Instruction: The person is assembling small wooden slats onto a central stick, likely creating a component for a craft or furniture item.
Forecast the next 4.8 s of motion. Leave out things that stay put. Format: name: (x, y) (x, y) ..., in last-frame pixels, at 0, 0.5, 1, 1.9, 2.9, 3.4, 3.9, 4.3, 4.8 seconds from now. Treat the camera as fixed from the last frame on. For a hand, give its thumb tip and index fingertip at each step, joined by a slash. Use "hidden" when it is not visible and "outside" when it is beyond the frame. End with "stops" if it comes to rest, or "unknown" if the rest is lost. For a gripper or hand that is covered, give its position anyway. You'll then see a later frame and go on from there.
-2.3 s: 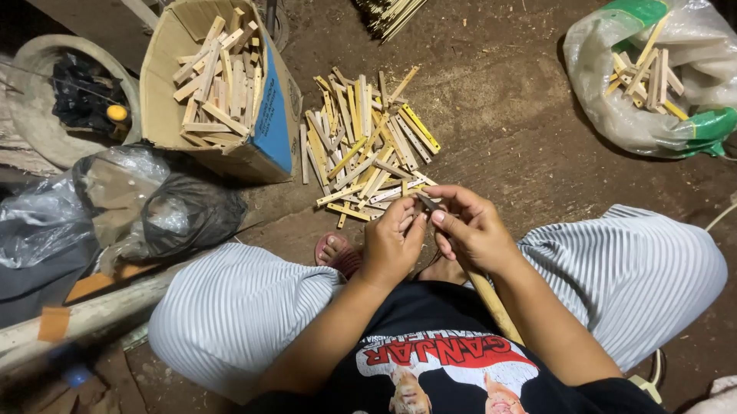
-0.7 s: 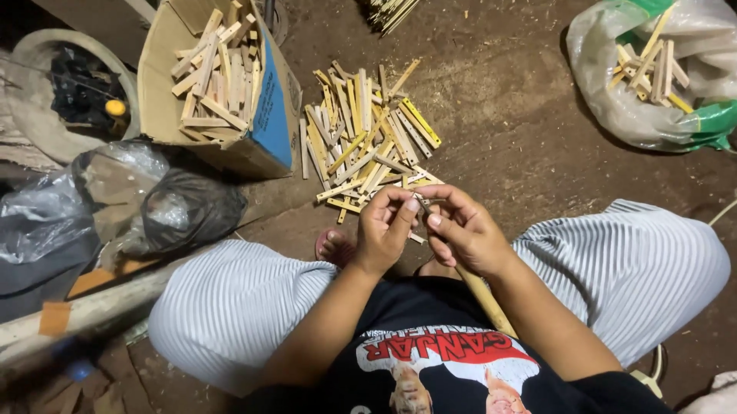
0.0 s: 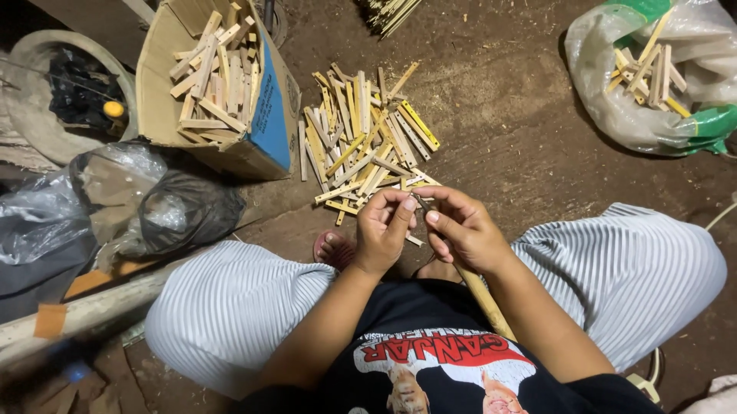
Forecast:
carving knife with long bamboo handle: (468, 274) (468, 276) (470, 276) (574, 240) (544, 247) (521, 246) (462, 267) stops
small wooden slat: (407, 209) (409, 205) (408, 207) (514, 143) (651, 57) stops
small wooden slat: hidden hidden hidden hidden hidden (364, 106) (399, 187) stops
left hand: (410, 201)/(411, 200) (404, 198)/(417, 198) (410, 200)/(415, 204) (502, 112)/(499, 106) (419, 178)/(420, 178) (391, 141)/(384, 130) (407, 201)/(401, 174) (407, 201)/(400, 179) (405, 200)/(398, 184)
right hand: (430, 216)/(419, 192) (432, 221)/(422, 190) (429, 216)/(418, 193) (569, 176)/(577, 142) (528, 176)/(529, 147) (505, 177)/(501, 155) (417, 205)/(413, 174) stops

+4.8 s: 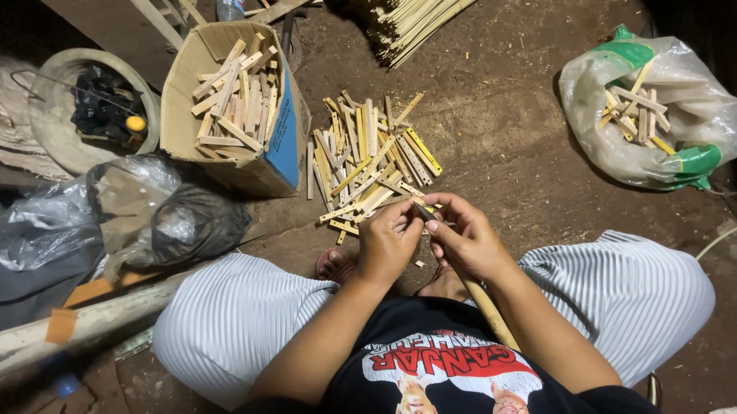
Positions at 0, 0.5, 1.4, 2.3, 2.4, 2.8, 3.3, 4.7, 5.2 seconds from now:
carving knife with long bamboo handle: (471, 285) (488, 279) (474, 287) (473, 288) (473, 289) (475, 292) (485, 286) (475, 293) (497, 276)
small wooden slat: (411, 209) (413, 209) (410, 220) (417, 220) (417, 220) (418, 221) (418, 222) (414, 223) (405, 237)
left hand: (420, 220)/(414, 205) (428, 212)/(426, 196) (420, 215)/(413, 210) (421, 214)/(422, 211) (421, 214)/(423, 211) (420, 216)/(421, 215) (421, 215)/(425, 217) (416, 211)/(423, 220) (388, 197)/(412, 207)
right hand: (430, 224)/(424, 199) (456, 214)/(446, 189) (435, 229)/(425, 205) (438, 232)/(432, 205) (438, 232)/(431, 205) (437, 233)/(430, 206) (451, 220)/(440, 200) (436, 232)/(425, 207) (471, 212)/(466, 187)

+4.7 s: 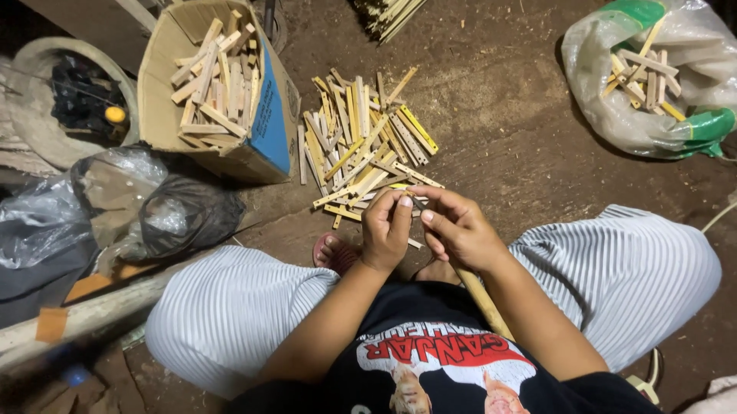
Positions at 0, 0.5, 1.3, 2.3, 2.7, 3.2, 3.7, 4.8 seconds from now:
carving knife with long bamboo handle: (468, 276) (492, 257) (502, 266) (470, 273) (488, 262) (465, 273) stops
small wooden slat: (402, 207) (383, 224) (409, 252) (400, 205) stops
left hand: (403, 194)/(412, 204) (374, 181)/(400, 190) (429, 232)/(434, 212) (415, 211)/(417, 198) (425, 209)/(422, 193) (413, 197)/(412, 193) (410, 199)/(410, 198) (411, 202)/(411, 200)
right hand: (426, 215)/(415, 190) (464, 192)/(459, 166) (457, 205)/(460, 176) (428, 212)/(425, 187) (456, 192)/(448, 171) (426, 216)/(420, 187) (428, 215)/(417, 188) (427, 221)/(418, 193)

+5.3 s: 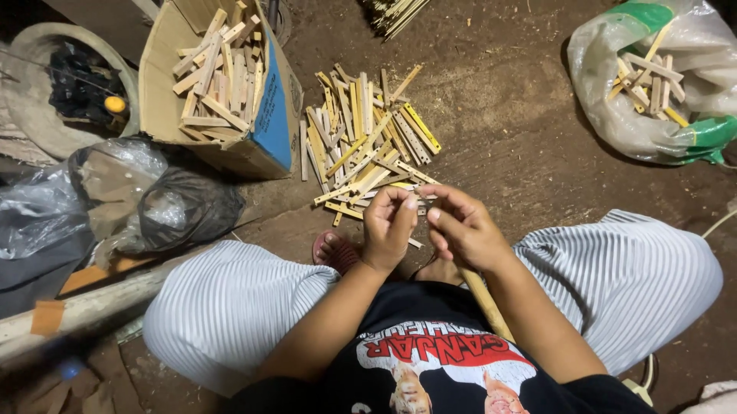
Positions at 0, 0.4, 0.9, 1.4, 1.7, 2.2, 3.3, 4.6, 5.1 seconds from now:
carving knife with long bamboo handle: (469, 273) (471, 272) (475, 276) (467, 269) (475, 266) (579, 234) (541, 248) (514, 260) (480, 271)
small wooden slat: (408, 204) (412, 197) (411, 200) (408, 201) (422, 198) (498, 170) (653, 84) stops
small wooden slat: hidden hidden hidden hidden hidden hidden hidden (402, 172) (418, 199)
left hand: (413, 199)/(412, 202) (407, 191)/(423, 193) (412, 198)/(425, 210) (410, 195)/(419, 206) (418, 194)/(430, 202) (495, 152)/(497, 149) (418, 198)/(415, 202) (406, 171)/(396, 147) (424, 208)/(426, 182)
right hand: (433, 214)/(423, 191) (435, 217)/(429, 183) (435, 214)/(424, 188) (431, 216)/(421, 189) (440, 212)/(428, 188) (574, 167)/(575, 133) (525, 177)/(526, 147) (483, 186)/(481, 158) (440, 210)/(434, 182)

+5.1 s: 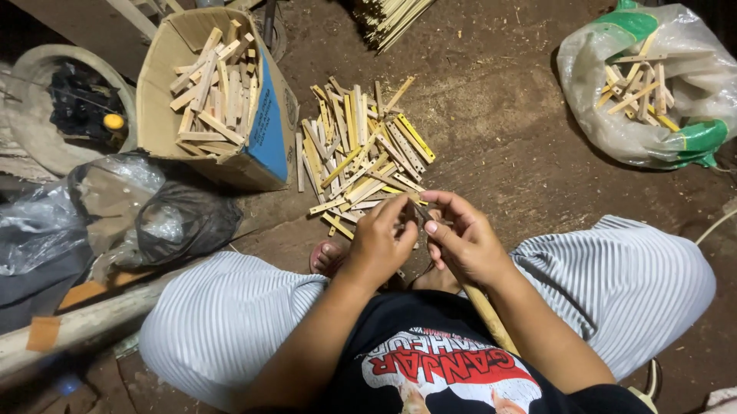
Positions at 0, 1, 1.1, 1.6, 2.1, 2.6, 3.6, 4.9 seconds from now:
left hand: (413, 223)/(414, 197) (417, 226)/(419, 206) (424, 227)/(425, 210) (414, 213)/(414, 211) (413, 216)/(408, 213) (415, 221)/(408, 215) (412, 218)/(410, 215) (398, 215)/(409, 216)
right hand: (428, 226)/(422, 197) (432, 225)/(423, 197) (441, 217)/(432, 196) (430, 231)/(422, 202) stops

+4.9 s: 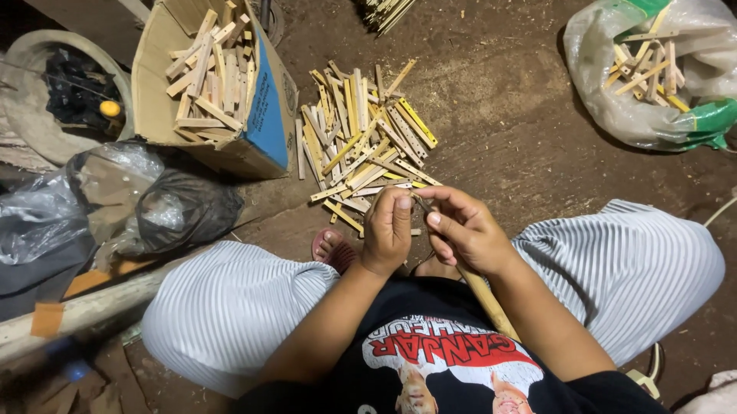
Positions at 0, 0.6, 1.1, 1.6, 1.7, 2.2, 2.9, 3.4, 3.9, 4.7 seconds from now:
carving knife with long bamboo handle: (470, 275) (476, 261) (487, 263) (472, 272) (472, 271) (473, 271) (464, 268) stops
small wooden slat: (402, 206) (390, 199) (436, 247) (412, 199) (411, 200) (413, 197) (406, 199) (405, 195) (407, 198) (402, 195)
left hand: (399, 197)/(410, 199) (335, 170)/(361, 188) (433, 220)/(431, 204) (414, 201)/(420, 190) (415, 201)/(422, 191) (417, 197)/(418, 182) (411, 195)/(409, 190) (412, 191)/(410, 190) (409, 193)/(416, 191) (402, 192)/(410, 195)
right hand: (431, 218)/(418, 194) (434, 195)/(428, 180) (440, 193)/(445, 164) (429, 205)/(426, 177) (432, 204)/(425, 180) (432, 208)/(425, 178) (426, 210)/(417, 182) stops

